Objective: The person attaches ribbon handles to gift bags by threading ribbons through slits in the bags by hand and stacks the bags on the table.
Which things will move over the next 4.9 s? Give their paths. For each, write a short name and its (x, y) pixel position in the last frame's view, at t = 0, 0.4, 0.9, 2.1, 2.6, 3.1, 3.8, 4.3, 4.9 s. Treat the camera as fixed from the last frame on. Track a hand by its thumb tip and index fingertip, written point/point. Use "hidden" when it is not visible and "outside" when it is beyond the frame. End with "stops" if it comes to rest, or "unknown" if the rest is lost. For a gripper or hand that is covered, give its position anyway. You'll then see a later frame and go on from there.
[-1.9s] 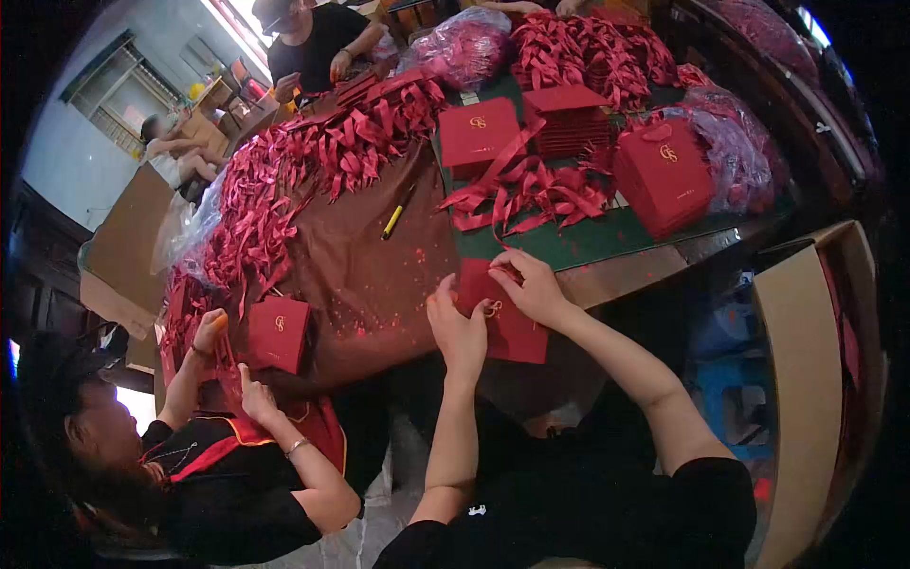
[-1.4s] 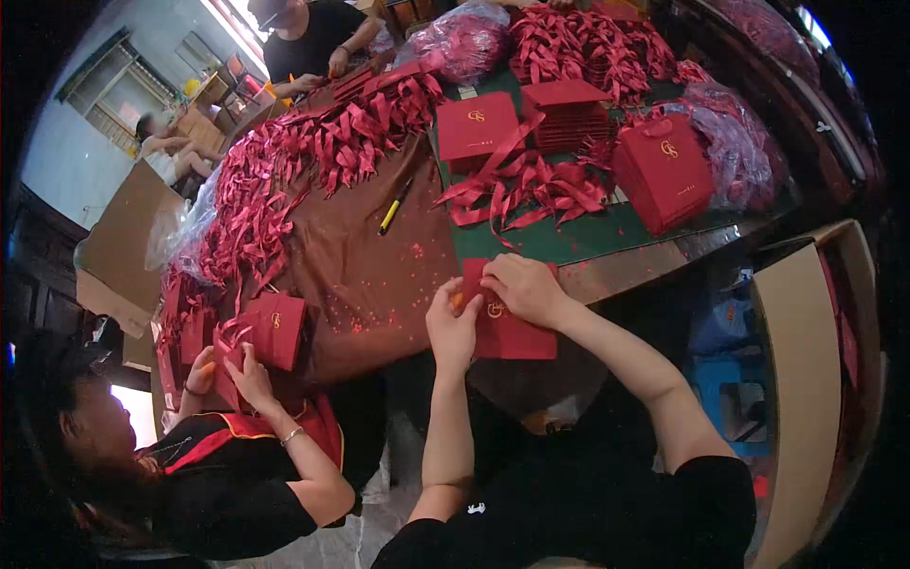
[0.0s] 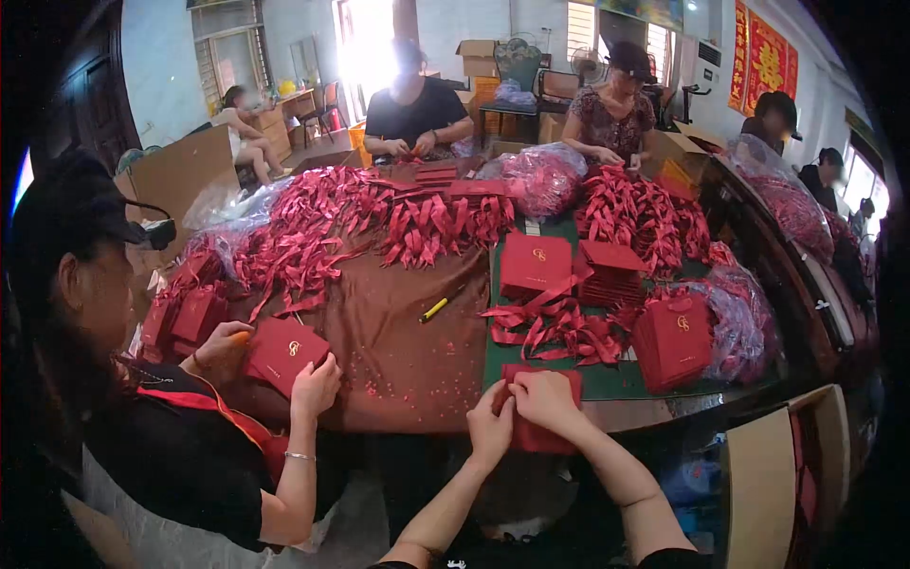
red satin ribbon handle: (510, 398) (513, 385) (521, 384) (546, 412) (538, 406) (538, 404) (513, 383) (536, 403) (533, 393)
left hand: (512, 398)/(504, 380) (505, 396)/(509, 383) (510, 391)/(513, 376) (506, 389)/(505, 377) (499, 385)/(504, 377) (499, 383)/(503, 375) (459, 366)/(456, 360) (516, 399)/(516, 372) (501, 396)/(500, 371)
right hand: (512, 387)/(521, 389) (518, 385)/(531, 380) (520, 382)/(526, 381) (521, 385)/(523, 381) (516, 396)/(531, 389) (520, 391)/(529, 388) (519, 397)/(533, 393) (527, 393)/(527, 394) (541, 430)/(532, 428)

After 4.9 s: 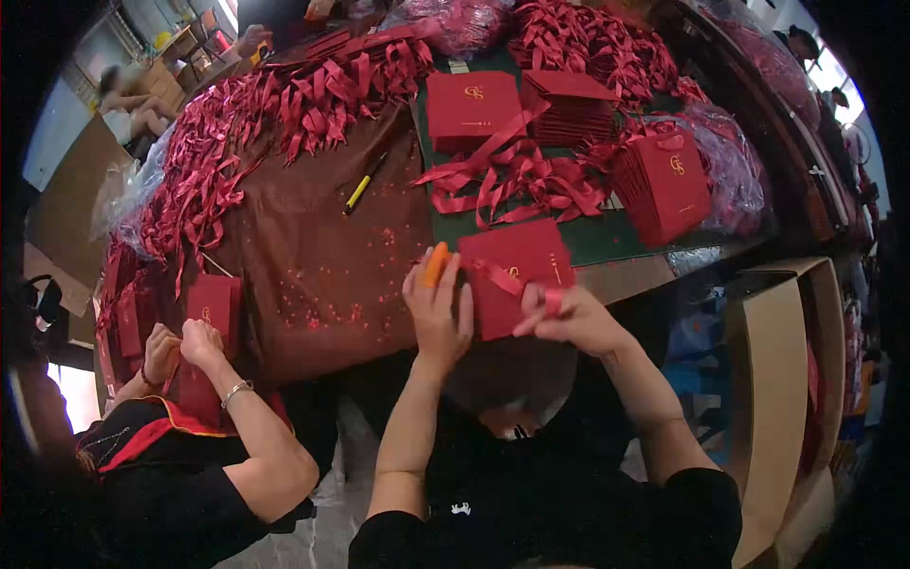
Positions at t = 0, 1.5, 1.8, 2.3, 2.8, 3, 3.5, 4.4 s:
red satin ribbon handle: (509, 282) (497, 272) (495, 274) (496, 275) (489, 281) (470, 298) (466, 296) (444, 287)
left hand: (466, 288)/(456, 257) (478, 321)/(477, 309) (473, 321)/(475, 309) (470, 321)/(480, 308) (456, 315)/(459, 305) (404, 315)/(403, 308) (415, 302)/(412, 301) (404, 295)/(406, 295)
right hand: (532, 332)/(518, 331) (500, 315)/(497, 307) (496, 315)/(495, 306) (490, 318)/(482, 285) (494, 318)/(510, 303) (496, 312)/(516, 310) (501, 298)/(511, 310) unknown

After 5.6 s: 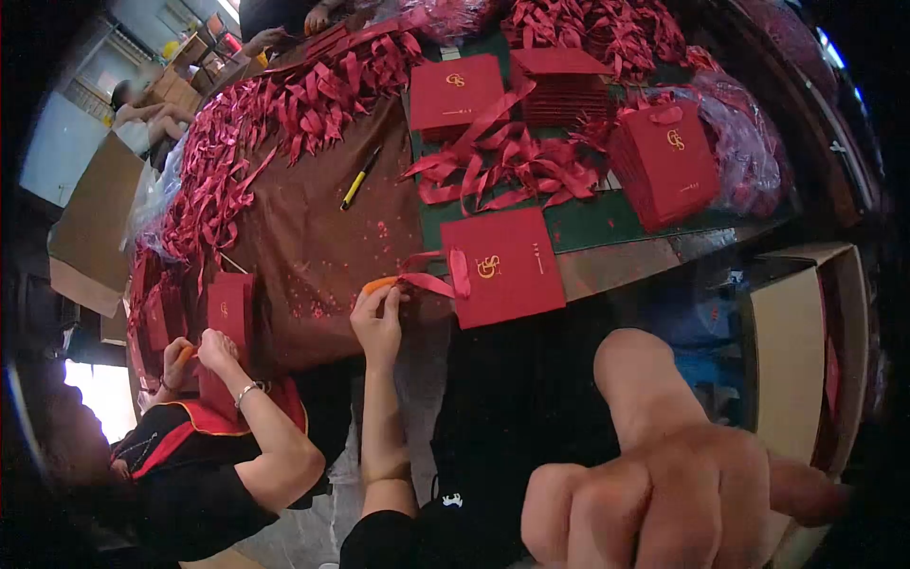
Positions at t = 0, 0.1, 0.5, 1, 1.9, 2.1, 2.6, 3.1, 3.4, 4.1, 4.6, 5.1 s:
red gift bag with gold logo: (502, 266) (502, 266) (502, 266) (514, 313) (513, 291) (514, 287) (511, 288) (516, 295) stops
red satin ribbon handle: (442, 280) (443, 279) (443, 281) (407, 300) hidden hidden hidden hidden hidden hidden hidden hidden
red satin ribbon handle: hidden hidden hidden hidden (477, 215) (493, 162) (487, 262) (492, 275) (491, 277) (483, 275) stops
left hand: (394, 289)/(396, 286) (394, 289)/(395, 286) (397, 293)/(398, 288) (362, 315)/(365, 309) (455, 284)/(451, 258) (455, 280)/(449, 255) (457, 279)/(453, 271) (457, 289)/(455, 275) (459, 290)/(458, 272) (458, 285)/(459, 275) (456, 286)/(458, 274) (467, 288)/(465, 276)

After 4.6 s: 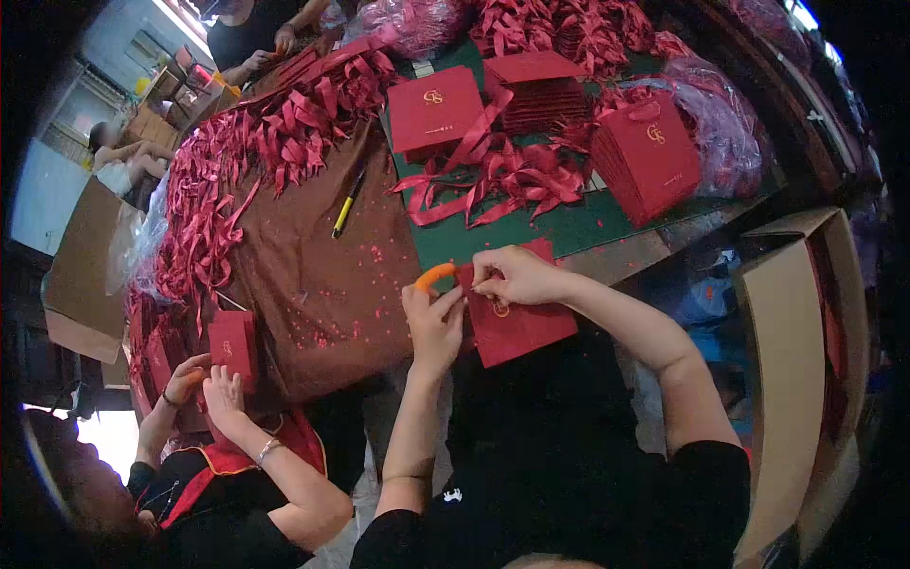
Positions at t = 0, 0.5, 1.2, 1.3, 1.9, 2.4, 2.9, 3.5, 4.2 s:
red gift bag with gold logo: (518, 303) (519, 303) (515, 304) (515, 303) (516, 301) (509, 279) stops
red satin ribbon handle: (482, 289) (477, 290) (462, 294) (457, 297) (489, 297) (519, 311) (502, 272) (491, 275) (484, 277)
left hand: (456, 302)/(457, 291) (468, 304)/(464, 292) (412, 300)/(408, 296) (402, 309)/(399, 304) (487, 319)/(474, 285) (482, 301)/(465, 267) (466, 326)/(461, 311) (477, 332)/(472, 318) (475, 327)/(477, 321)
right hand: (478, 290)/(484, 287) (481, 297)/(483, 292) (485, 302)/(493, 277) (485, 307)/(489, 282) (494, 313)/(489, 281) (565, 355)/(553, 364) (498, 313)/(494, 302) (492, 317)/(489, 308) (494, 319)/(496, 302)

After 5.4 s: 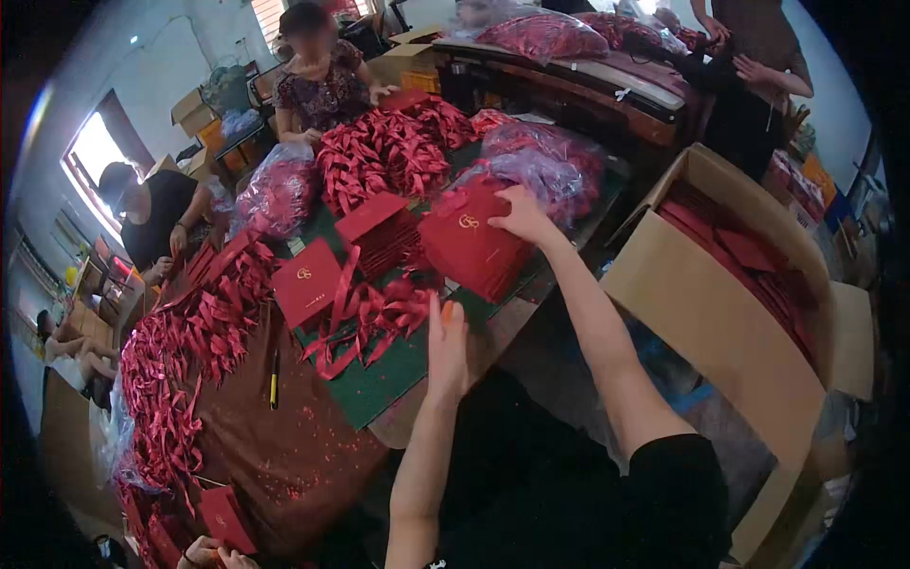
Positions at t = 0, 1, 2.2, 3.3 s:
stack of red gift bags with ribbon handles: (476, 245) (452, 250) (398, 363) (348, 353)
left hand: (454, 306)/(434, 293) (463, 290)/(442, 272) (412, 401)/(376, 370) (385, 383)/(349, 353)
right hand: (491, 220)/(500, 194) (472, 258)/(492, 198) (431, 404)/(426, 313) (369, 357)/(357, 307)

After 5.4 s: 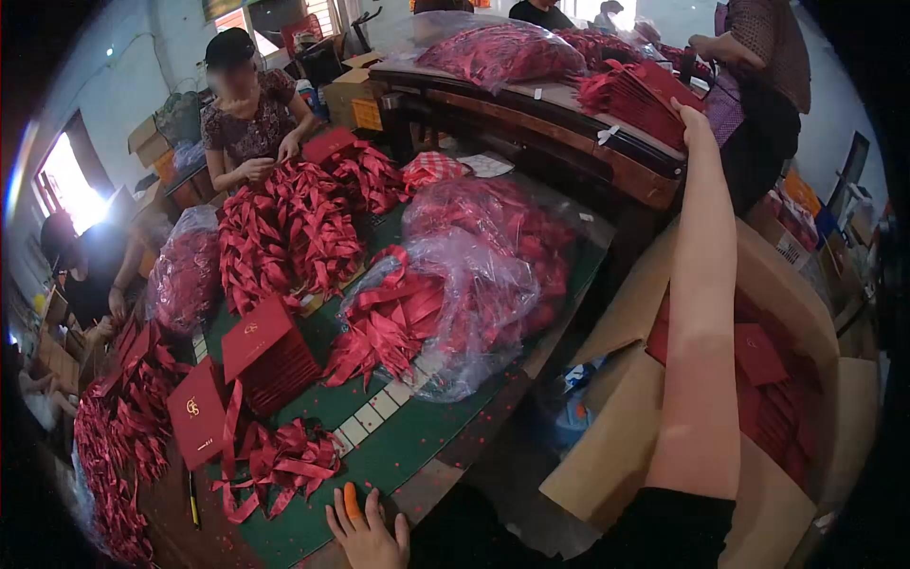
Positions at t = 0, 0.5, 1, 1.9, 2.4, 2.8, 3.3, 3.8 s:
stack of flat red gift bags without handles: (199, 413) (199, 413) (199, 413) (201, 418) (219, 406) (202, 417) (225, 549) (224, 554)
right hand: (666, 85)/(670, 113) (693, 84)/(679, 116) (795, 58)/(789, 73) (190, 407)/(209, 374) (211, 396)/(222, 390) (200, 406)/(205, 399) (218, 545)/(226, 533) (225, 556)/(233, 511)

